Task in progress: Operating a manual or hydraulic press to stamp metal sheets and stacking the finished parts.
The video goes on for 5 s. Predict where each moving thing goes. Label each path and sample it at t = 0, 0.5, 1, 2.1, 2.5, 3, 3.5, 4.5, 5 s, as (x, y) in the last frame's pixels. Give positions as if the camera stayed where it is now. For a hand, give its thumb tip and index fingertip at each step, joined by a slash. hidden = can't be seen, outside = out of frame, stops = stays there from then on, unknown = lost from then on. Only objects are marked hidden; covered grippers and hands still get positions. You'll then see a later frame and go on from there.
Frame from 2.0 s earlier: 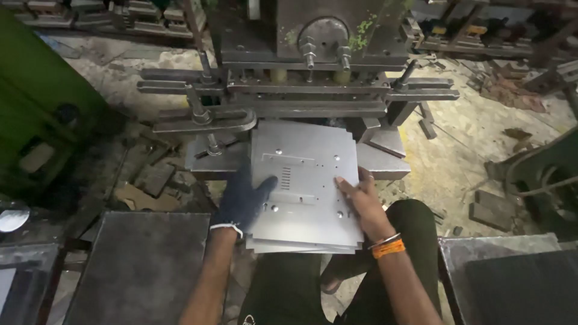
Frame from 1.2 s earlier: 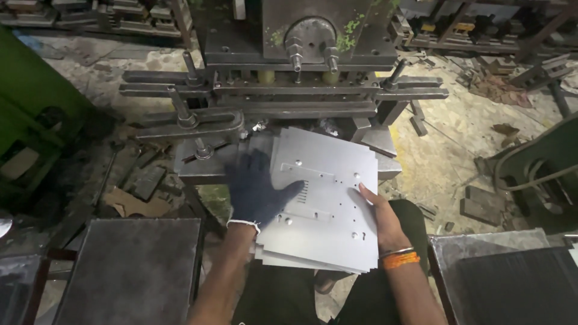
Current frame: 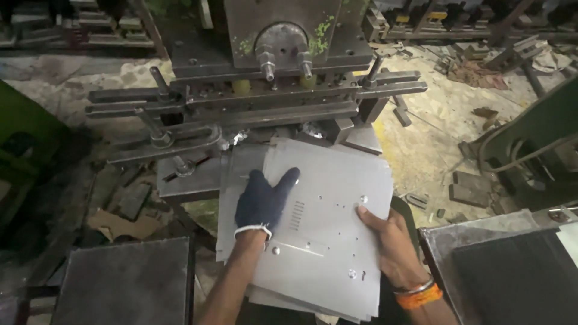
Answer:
stack of notched metal sheets: (321, 227) (302, 150) (299, 195) (496, 266) outside outside outside outside outside
stack of notched metal sheets: (235, 194) (235, 194) (235, 194) (235, 194) (235, 194) (235, 194) (235, 194) (316, 215) (293, 215)
left hand: (297, 174)/(260, 176) (240, 151)/(197, 124) (228, 211)/(208, 182) (305, 222)/(300, 194) outside/(539, 246) outside outside (231, 198)/(227, 192) (241, 201)/(239, 202)
right hand: (360, 211)/(357, 204) (342, 170)/(351, 151) (337, 197)/(351, 173) (427, 202)/(419, 208) outside outside outside (350, 200)/(343, 198) (313, 190)/(310, 186)

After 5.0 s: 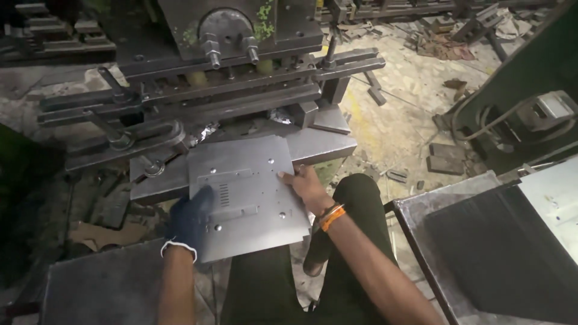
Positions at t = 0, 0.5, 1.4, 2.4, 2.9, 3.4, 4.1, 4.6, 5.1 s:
stack of notched metal sheets: (247, 197) (262, 135) (280, 126) outside outside outside hidden hidden hidden
left hand: (209, 193)/(209, 194) (213, 148)/(208, 147) (223, 139)/(213, 128) outside outside (429, 207)/(437, 208) outside outside outside
right hand: (280, 174)/(279, 170) (318, 132)/(321, 118) (329, 116)/(325, 113) outside outside (466, 178)/(474, 162) outside outside outside

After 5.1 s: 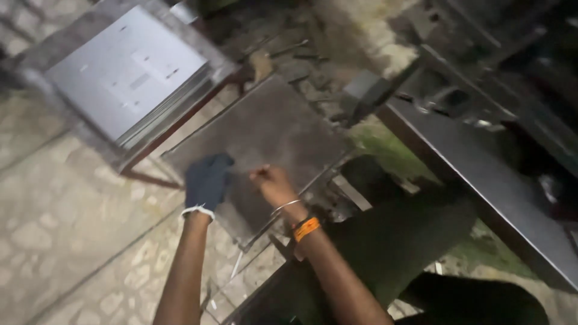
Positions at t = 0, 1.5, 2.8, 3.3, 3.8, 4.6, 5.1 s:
stack of square perforated metal sheets: (128, 77) (128, 77) (132, 67) (128, 70) (144, 110) (150, 112) (182, 130)
left hand: (220, 158)/(229, 162) (256, 170)/(251, 175) (144, 56)/(113, 42) (120, 26)/(93, 31) (142, 57)/(109, 68) (151, 63)/(119, 71) (188, 82)/(156, 88)
right hand: (253, 178)/(250, 178) (265, 192)/(263, 185) (238, 165)/(231, 164) (250, 166)/(244, 167) (211, 150)/(203, 148) (278, 181)/(284, 174) (303, 168)/(321, 164)

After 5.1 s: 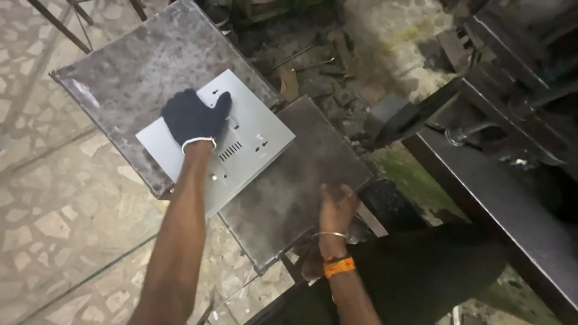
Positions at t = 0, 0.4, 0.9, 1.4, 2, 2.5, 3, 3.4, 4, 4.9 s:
stack of square perforated metal sheets: (217, 140) (262, 167) (266, 171) (274, 186) (291, 193) (295, 188) (322, 172) (321, 171) (323, 173) (327, 179)
perforated metal sheet: hidden hidden hidden hidden hidden hidden hidden (321, 171) (324, 173) (439, 274)
left hand: (227, 96)/(197, 99) (277, 119)/(247, 119) (273, 130)/(248, 132) (290, 145)/(261, 144) (237, 167)/(241, 161) (237, 168)/(244, 164) (270, 152)/(271, 145) (287, 148)/(269, 146) (286, 153)/(266, 154) (409, 251)/(401, 225)
right hand: (325, 187)/(342, 185) (372, 187)/(382, 193) (319, 196)/(330, 190) (332, 200)/(342, 201) (333, 194)/(330, 195) (339, 187)/(337, 184) (363, 169)/(361, 169) (315, 219)/(310, 216) (325, 213)/(321, 206) (498, 322)/(496, 314)

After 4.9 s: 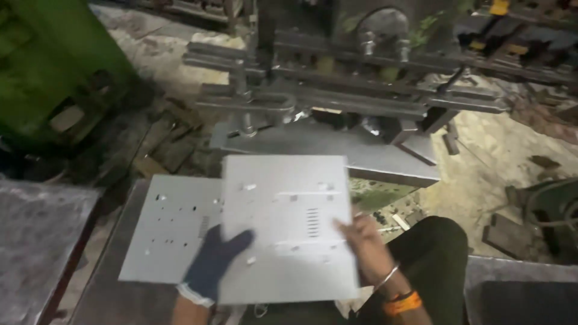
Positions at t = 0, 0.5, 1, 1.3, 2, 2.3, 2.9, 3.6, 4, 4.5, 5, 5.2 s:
perforated metal sheet: (287, 227) (362, 136) (368, 128) (369, 127) (414, 200) (395, 163) (379, 135) (380, 139) (354, 176) (371, 172) stops
perforated metal sheet: hidden hidden hidden hidden hidden hidden hidden hidden hidden (188, 228) (194, 230) (277, 222)
left hand: (249, 233)/(245, 219) (317, 127)/(317, 123) (315, 123)/(315, 121) (315, 123)/(315, 124) (341, 186)/(344, 172) (348, 182)/(357, 163) (318, 127)/(321, 123) (308, 144)/(311, 147) (274, 181)/(270, 179) (149, 213)/(133, 229) (158, 227)/(148, 234) (229, 222)/(227, 206)
right hand: (337, 225)/(342, 219) (396, 139)/(399, 148) (393, 134)/(389, 142) (393, 131)/(388, 139) (354, 184)/(350, 121) (400, 161)/(419, 142) (401, 134)/(397, 135) (393, 135)/(390, 135) (391, 173)/(398, 166) (210, 246)/(209, 245) (228, 262)/(223, 242) (337, 245)/(343, 247)

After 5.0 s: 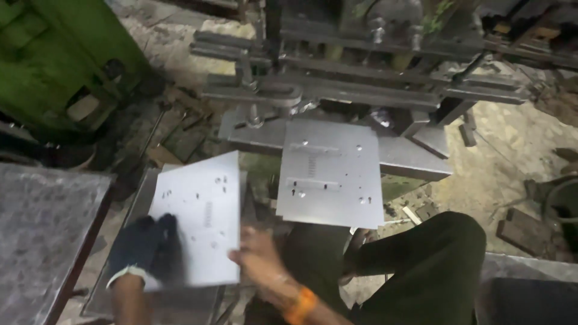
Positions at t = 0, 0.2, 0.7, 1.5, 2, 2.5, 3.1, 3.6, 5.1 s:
perforated metal sheet: (197, 221) (278, 217) (358, 131) (362, 128) (374, 201) (371, 130) (363, 128) (363, 132) (343, 174)
left hand: (161, 217)/(152, 223) (231, 215)/(230, 199) (321, 119)/(321, 115) (326, 108)/(330, 102) (355, 166)/(364, 150) (333, 123)/(336, 118) (243, 154)/(242, 151) (211, 169)/(211, 166) (164, 215)/(165, 222)
right hand: (229, 255)/(225, 235) (339, 242)/(346, 244) (407, 127)/(407, 141) (402, 116)/(420, 113) (360, 170)/(366, 103) (421, 127)/(411, 129) (414, 127)/(414, 135) (411, 133)/(412, 125) (228, 224)/(226, 215)

